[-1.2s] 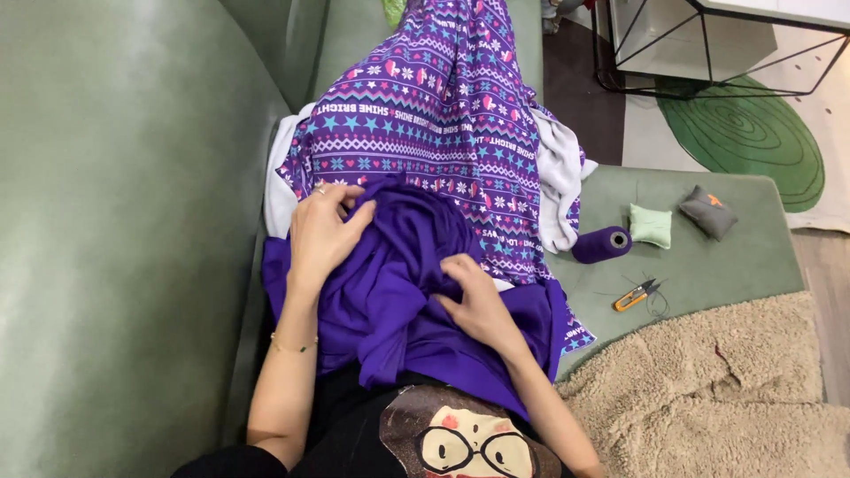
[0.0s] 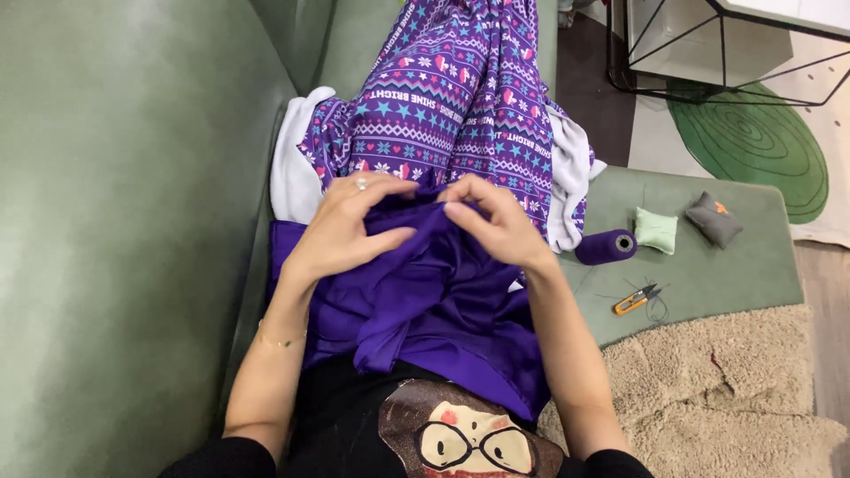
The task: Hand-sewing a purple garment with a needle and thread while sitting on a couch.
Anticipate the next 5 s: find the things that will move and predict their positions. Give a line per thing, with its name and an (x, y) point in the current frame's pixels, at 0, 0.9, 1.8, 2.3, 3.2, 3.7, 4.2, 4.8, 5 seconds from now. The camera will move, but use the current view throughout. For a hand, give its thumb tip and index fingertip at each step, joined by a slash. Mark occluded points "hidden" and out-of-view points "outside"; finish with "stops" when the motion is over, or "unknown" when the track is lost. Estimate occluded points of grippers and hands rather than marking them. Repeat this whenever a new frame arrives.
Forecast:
plain purple garment: (412, 299) (402, 262) (408, 265) (409, 267) (456, 275) stops
needle with dark thread: (644, 303) hidden hidden hidden (690, 257) (671, 243) (723, 239) (765, 225) (757, 220)
left hand: (409, 230)/(411, 195) (130, 123)/(155, 177) (182, 142)/(180, 179) (170, 122)/(160, 165) (518, 192)/(503, 206) (558, 214)/(539, 225) (628, 220)/(620, 219) (729, 221)/(725, 224) (722, 188)/(720, 190)
right hand: (448, 206)/(445, 206) (616, 178)/(617, 156) (632, 157)/(654, 148) (592, 175)/(602, 149) (663, 254)/(682, 254) (656, 243)/(659, 245) (711, 245)/(710, 247) (732, 239)/(725, 227) (701, 257)/(709, 236)

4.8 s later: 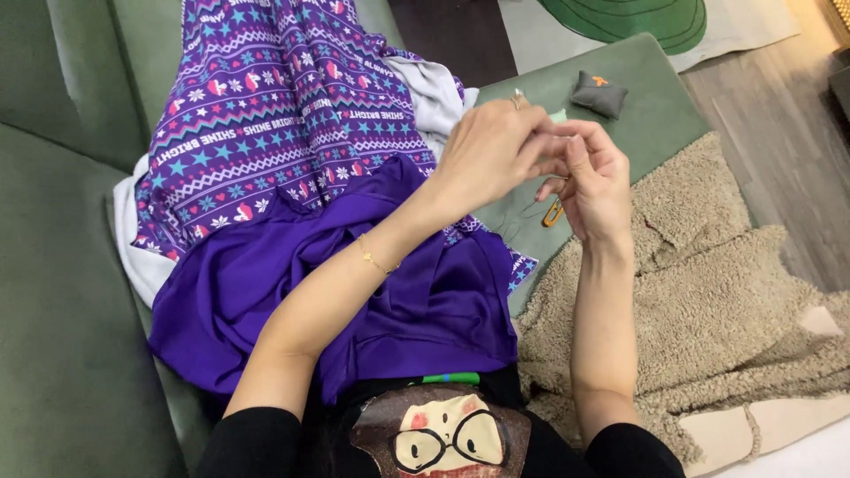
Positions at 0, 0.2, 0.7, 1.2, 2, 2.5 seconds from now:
needle with dark thread: (551, 143) (541, 143) (540, 138) (521, 145) (526, 170) (526, 172)
left hand: (543, 136)/(544, 139) (524, 103)/(526, 104) (522, 121)/(527, 115) (519, 142)/(512, 135) (401, 244)/(400, 221) (375, 390)/(370, 345)
right hand: (567, 143)/(559, 132) (547, 177)/(548, 149) (548, 144)/(560, 123) (520, 150)/(541, 126) (544, 168)/(537, 175) (539, 168)/(534, 177)

